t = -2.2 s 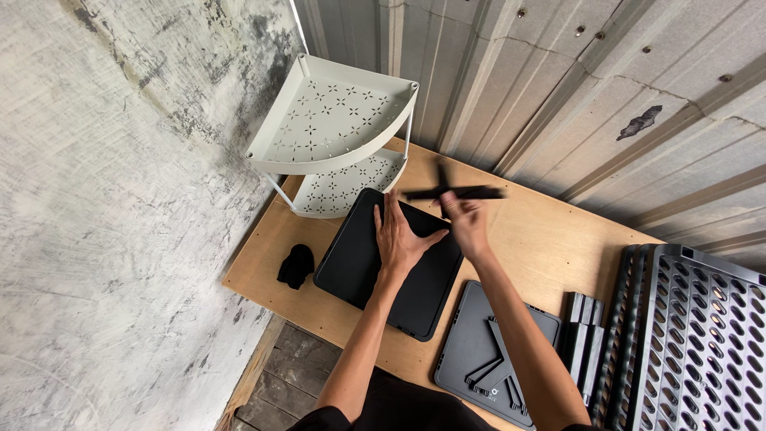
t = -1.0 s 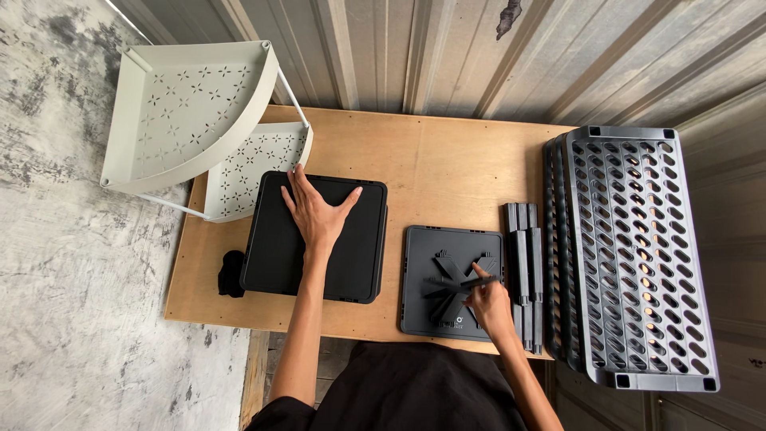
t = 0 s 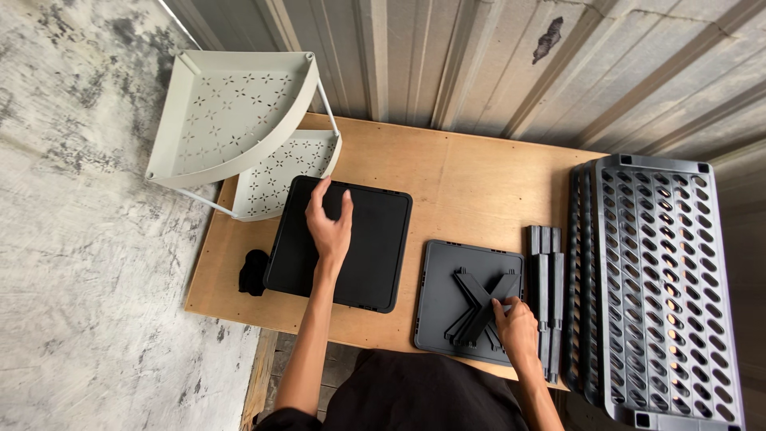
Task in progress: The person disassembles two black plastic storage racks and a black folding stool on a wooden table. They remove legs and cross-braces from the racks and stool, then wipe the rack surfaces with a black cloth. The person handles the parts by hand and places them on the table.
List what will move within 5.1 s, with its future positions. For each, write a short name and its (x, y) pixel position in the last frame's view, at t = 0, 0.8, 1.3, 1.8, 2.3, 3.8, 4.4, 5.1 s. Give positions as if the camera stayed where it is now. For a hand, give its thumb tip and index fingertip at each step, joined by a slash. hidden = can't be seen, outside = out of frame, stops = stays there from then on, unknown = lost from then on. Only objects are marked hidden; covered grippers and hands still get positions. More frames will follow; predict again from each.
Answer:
black square plastic stool: (339, 244) (336, 251) (333, 247) (333, 246) (332, 244) (315, 259) (325, 265) (319, 258)
left hand: (347, 193)/(329, 177) (360, 318)/(304, 306) (357, 294)/(329, 285) (349, 289)/(331, 286) (347, 289)/(334, 289) (304, 300)/(276, 285) (289, 283)/(288, 294) (288, 298)/(285, 294)
right hand: (495, 301)/(507, 305) (405, 285)/(400, 281) (363, 298)/(359, 309) (365, 297)/(375, 306) (361, 294)/(367, 305) (376, 252)/(375, 228) (369, 297)/(385, 296) (357, 292)/(372, 297)

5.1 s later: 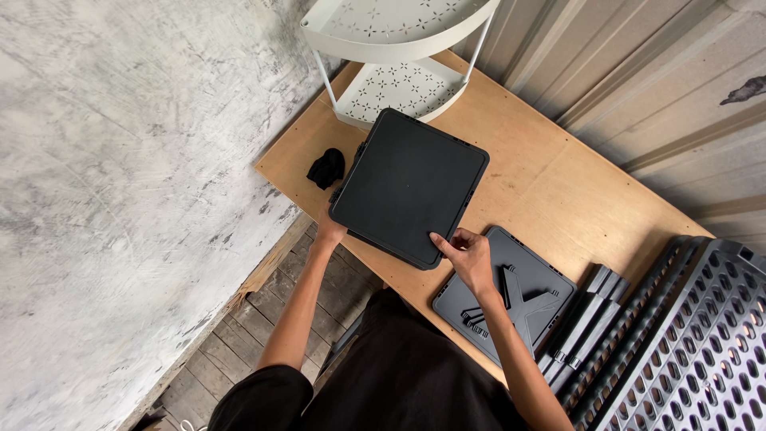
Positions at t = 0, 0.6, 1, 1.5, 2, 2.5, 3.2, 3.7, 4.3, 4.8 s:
black square plastic stool: (409, 188) (401, 201) (406, 207) (404, 206) (405, 207) (406, 205) (404, 205) (409, 217) (407, 208) (408, 210)
left hand: (351, 210)/(349, 205) (348, 244)/(335, 238) (447, 267)/(447, 227) (449, 247)/(462, 222) (448, 249)/(461, 223) (458, 236)/(487, 203) (455, 237)/(477, 206) (405, 305)/(381, 287) (449, 264)/(440, 279) (448, 267)/(439, 274)
right hand: (434, 236)/(441, 248) (449, 254)/(437, 248) (438, 247)/(444, 246) (434, 246)/(435, 237) (438, 246)/(436, 236) (432, 244)/(439, 239) (430, 244)/(433, 241) (438, 258)/(441, 236) (428, 259)/(422, 267) (419, 278)/(439, 283)

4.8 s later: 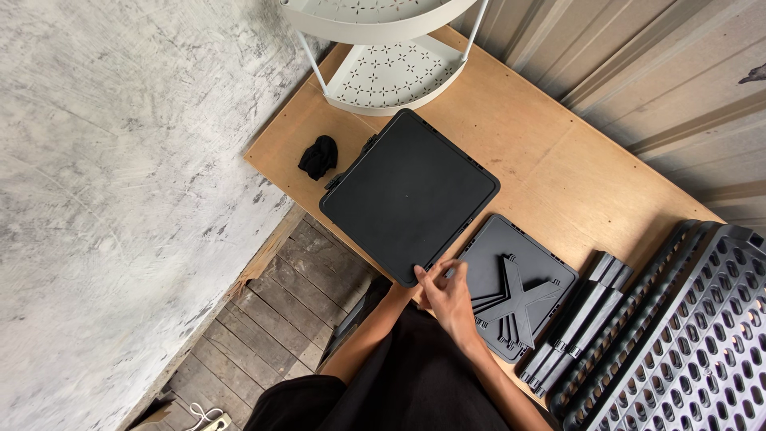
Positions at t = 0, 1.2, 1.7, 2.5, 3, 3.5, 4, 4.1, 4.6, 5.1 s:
black square plastic stool: (409, 196) (408, 197) (406, 202) (397, 176) stops
left hand: (450, 254)/(440, 261) (439, 280)/(432, 275) (442, 262)/(437, 250) (392, 240)/(381, 217) (401, 246)/(386, 246) (464, 230)/(460, 228) (463, 214)/(457, 199) stops
right hand: (421, 269)/(441, 273) (414, 275)/(405, 284) (485, 231)/(479, 241) (451, 214)/(458, 213) (479, 209)/(460, 205) (462, 198)/(455, 205) (457, 203)/(455, 200) (456, 202)/(454, 200) (456, 202)/(455, 202) (460, 194)/(461, 211)

